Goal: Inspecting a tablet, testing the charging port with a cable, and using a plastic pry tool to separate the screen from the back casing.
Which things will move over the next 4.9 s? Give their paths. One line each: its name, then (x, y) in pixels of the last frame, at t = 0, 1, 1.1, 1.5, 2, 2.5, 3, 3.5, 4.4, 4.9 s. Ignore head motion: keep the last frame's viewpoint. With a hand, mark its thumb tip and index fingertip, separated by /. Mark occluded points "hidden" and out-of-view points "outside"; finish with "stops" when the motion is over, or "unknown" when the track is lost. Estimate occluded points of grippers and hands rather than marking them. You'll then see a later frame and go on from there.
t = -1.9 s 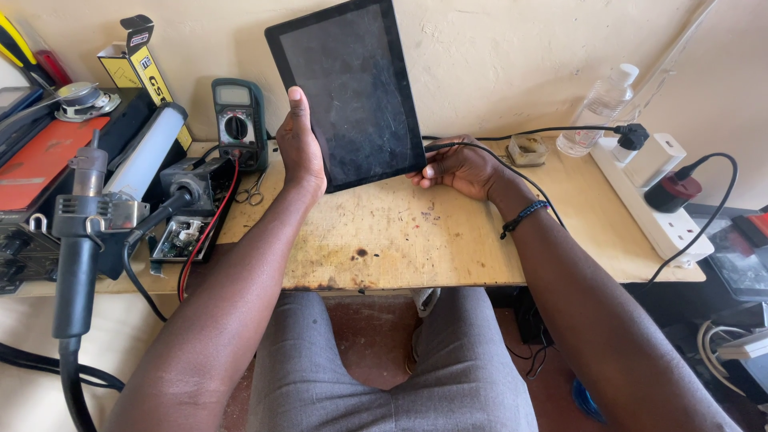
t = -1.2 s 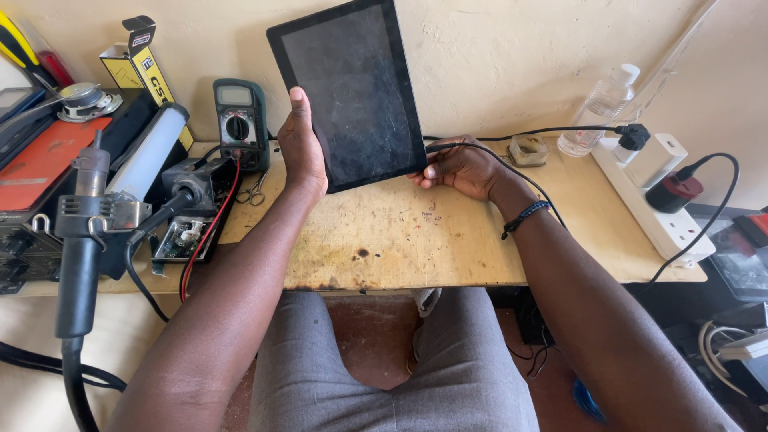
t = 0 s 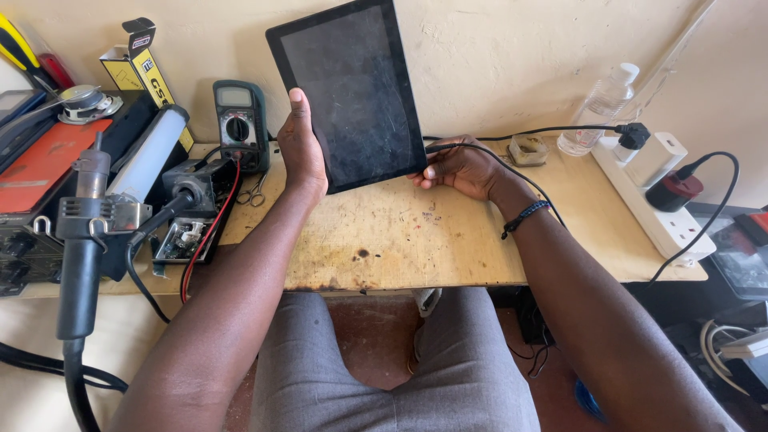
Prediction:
black tablet: (349, 96) (349, 97) (349, 97) (348, 97) (346, 95) (335, 88) (346, 84) (365, 106) (397, 194) (394, 198)
black charging cable: (520, 175) (518, 174) (518, 174) (518, 173) (515, 171) (571, 171) (615, 193) (630, 188) (624, 186) (585, 180)
left hand: (293, 104)/(316, 111) (293, 104)/(316, 112) (293, 104)/(316, 113) (292, 103)/(316, 113) (295, 99)/(318, 112) (281, 87)/(305, 106) (293, 84)/(318, 109) (309, 95)/(326, 116) (379, 153)/(362, 176) (365, 153)/(362, 166)
right hand: (424, 175)/(414, 159) (425, 175)/(415, 160) (425, 175)/(415, 159) (424, 173)/(414, 158) (427, 151)/(423, 148) (493, 96)/(483, 104) (594, 90)/(574, 96) (606, 81)/(586, 90) (577, 89)/(570, 99) (519, 89)/(497, 96)

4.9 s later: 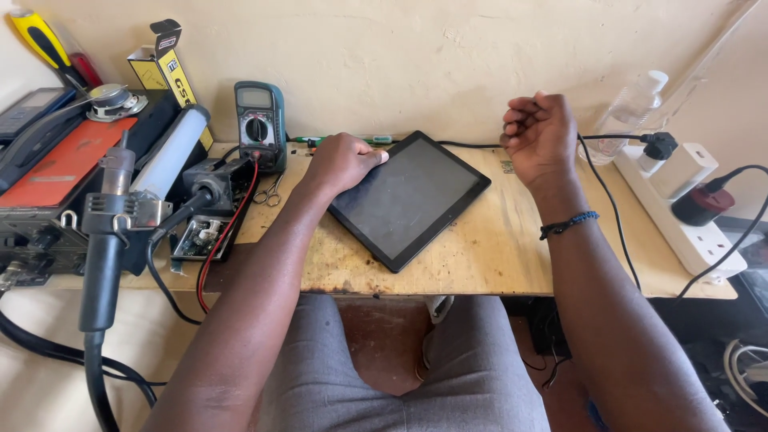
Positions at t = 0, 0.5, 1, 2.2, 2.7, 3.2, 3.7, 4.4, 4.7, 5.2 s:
black charging cable: (605, 188) (582, 192) (625, 178) (606, 122) (620, 172) (568, 119) (564, 130) (607, 156) stops
left hand: (380, 155)/(377, 167) (381, 157)/(376, 168) (457, 122)/(455, 124) (447, 95)/(445, 87) (446, 124)/(450, 121) (444, 128)/(447, 127) (433, 124)/(439, 123) (438, 152)/(419, 136) (451, 181)/(414, 152) (426, 163)/(399, 151)
right hand: (539, 94)/(516, 101) (504, 113)/(485, 111) (532, 91)/(479, 104) (506, 112)/(521, 89) (560, 122)/(557, 120) (594, 145)/(582, 143) (588, 160)/(594, 165) (536, 130)/(530, 127) (479, 162)/(481, 172) (476, 162)/(482, 171)

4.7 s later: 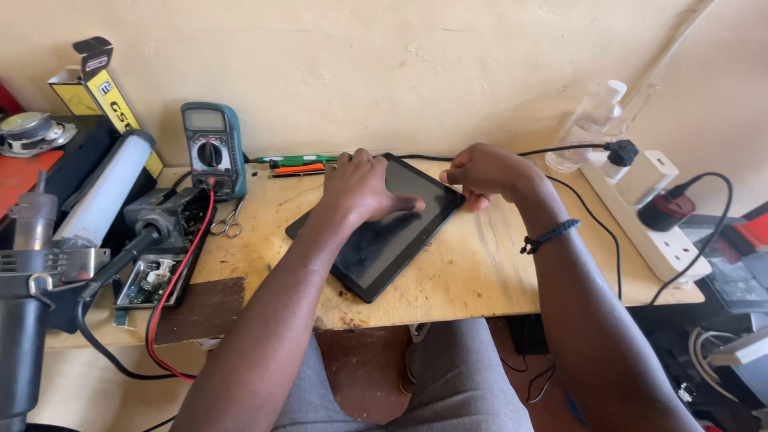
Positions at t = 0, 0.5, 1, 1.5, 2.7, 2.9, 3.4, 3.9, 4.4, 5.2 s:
black tablet: (379, 228) (379, 227) (374, 227) (378, 209) (375, 135) (372, 130) (364, 123) (361, 123) (362, 124) (331, 115)
left hand: (423, 202)/(382, 172) (396, 181)/(367, 170) (391, 179)/(358, 170) (384, 149)/(358, 159) (333, 78)/(330, 108) (333, 80)/(328, 103) (324, 80)/(320, 96) (321, 83)/(317, 97) (320, 83)/(315, 102) (376, 69)/(350, 63)
right hand: (450, 179)/(453, 188) (446, 179)/(453, 187) (450, 165)/(454, 177) (437, 144)/(434, 145) (452, 63)/(430, 43) (453, 71)/(430, 56) (447, 58)/(426, 49) (445, 64)/(426, 57) (442, 68)/(427, 64) (431, 131)/(425, 125)

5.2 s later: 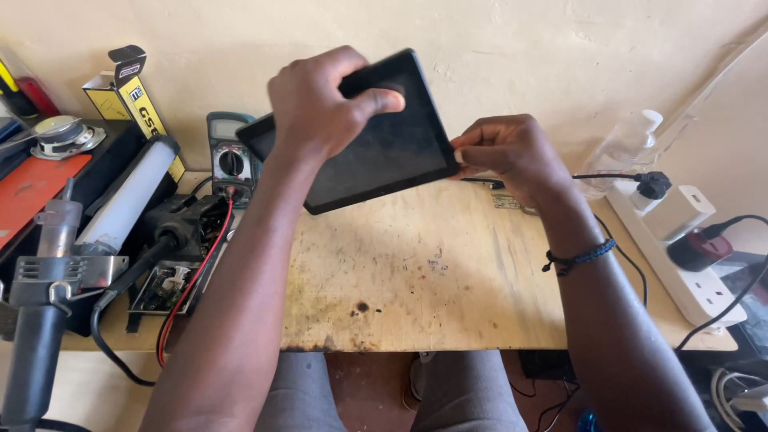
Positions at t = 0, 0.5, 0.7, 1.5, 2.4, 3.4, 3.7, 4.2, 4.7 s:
black tablet: (354, 134) (383, 67) (376, 74) (305, 94) (337, 117) (400, 144) (399, 144) (398, 138) (398, 137)
orange plastic pry tool: (318, 183) (318, 183) (318, 183) hidden (408, 137) (520, 46) (530, 39) (524, 44) (516, 42)
left hand: (403, 92)/(377, 84) (373, 14)/(351, 27) outside/(322, 18) (229, 40)/(241, 53) (285, 60)/(279, 100) (356, 87)/(357, 100) (356, 83)/(349, 117) stops
right hand: (454, 155)/(449, 148) (406, 165)/(399, 160) (372, 178)/(360, 171) (337, 183)/(346, 187) (381, 146)/(377, 142) (510, 56)/(527, 17) (518, 41)/(553, 18) (504, 58)/(535, 29) (501, 55)/(525, 25)

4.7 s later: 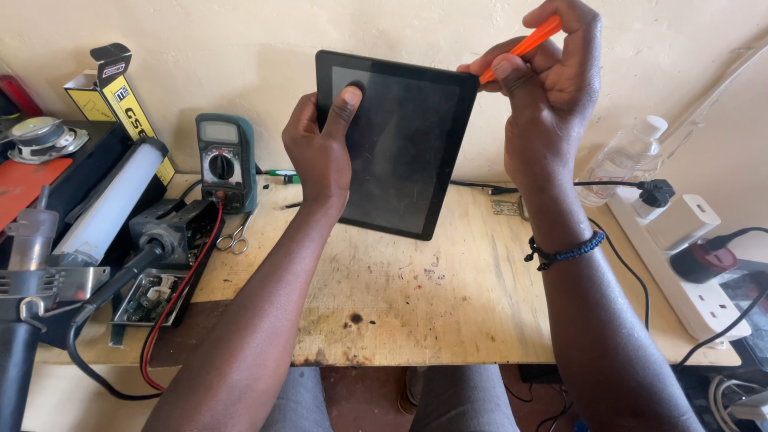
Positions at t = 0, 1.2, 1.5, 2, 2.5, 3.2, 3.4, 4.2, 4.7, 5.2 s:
black tablet: (394, 144) (388, 135) (383, 133) (376, 129) (373, 138) (386, 156) (386, 155) (379, 150) stops
orange plastic pry tool: (521, 49) (525, 59) (522, 59) (515, 60) (477, 69) (517, 54) (525, 56) (513, 55) (509, 51) (471, 51)
left hand: (352, 92)/(345, 116) (346, 83)/(340, 98) (344, 83)/(336, 95) (335, 79)/(330, 88) (330, 58)/(295, 109) (328, 43)/(288, 106) (325, 47)/(294, 109) (314, 47)/(299, 113) (316, 49)/(306, 110) (314, 48)/(309, 109)
right hand: (503, 60)/(530, 29) (508, 64)/(536, 32) (496, 70)/(533, 32) (492, 72)/(532, 32) (456, 89)/(477, 38) (495, 66)/(544, 4) (500, 69)/(559, 10) (489, 68)/(539, 3) (486, 57)/(529, 16) (451, 61)/(491, 5)

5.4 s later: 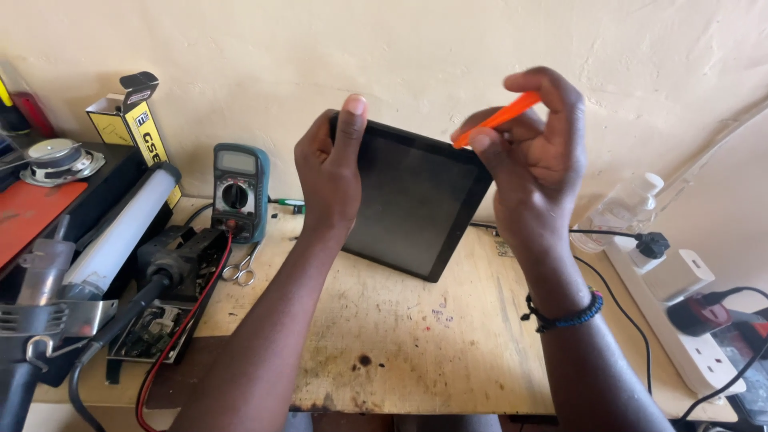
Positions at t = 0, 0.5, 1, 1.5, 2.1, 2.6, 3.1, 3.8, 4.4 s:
black tablet: (406, 199) (406, 199) (405, 199) (390, 191) (397, 198) (391, 197) (395, 189) (404, 195) (378, 182)
orange plastic pry tool: (498, 119) (517, 124) (483, 118) (524, 153) (531, 178) (516, 185) (515, 169) (525, 173) (482, 155)
left hand: (355, 104)/(335, 156) (356, 106)/(340, 158) (357, 107)/(341, 161) (303, 103)/(298, 160) (313, 106)/(315, 157) (307, 104)/(306, 159) (309, 105)/(304, 155) (320, 109)/(323, 156) (277, 107)/(315, 115)
right hand: (477, 130)/(516, 88) (492, 137)/(531, 100) (460, 129)/(495, 94) (497, 153)/(544, 144) (506, 165)/(549, 168) (489, 174)/(532, 179) (487, 157)/(508, 161) (487, 156)/(510, 161) (468, 156)/(479, 140)

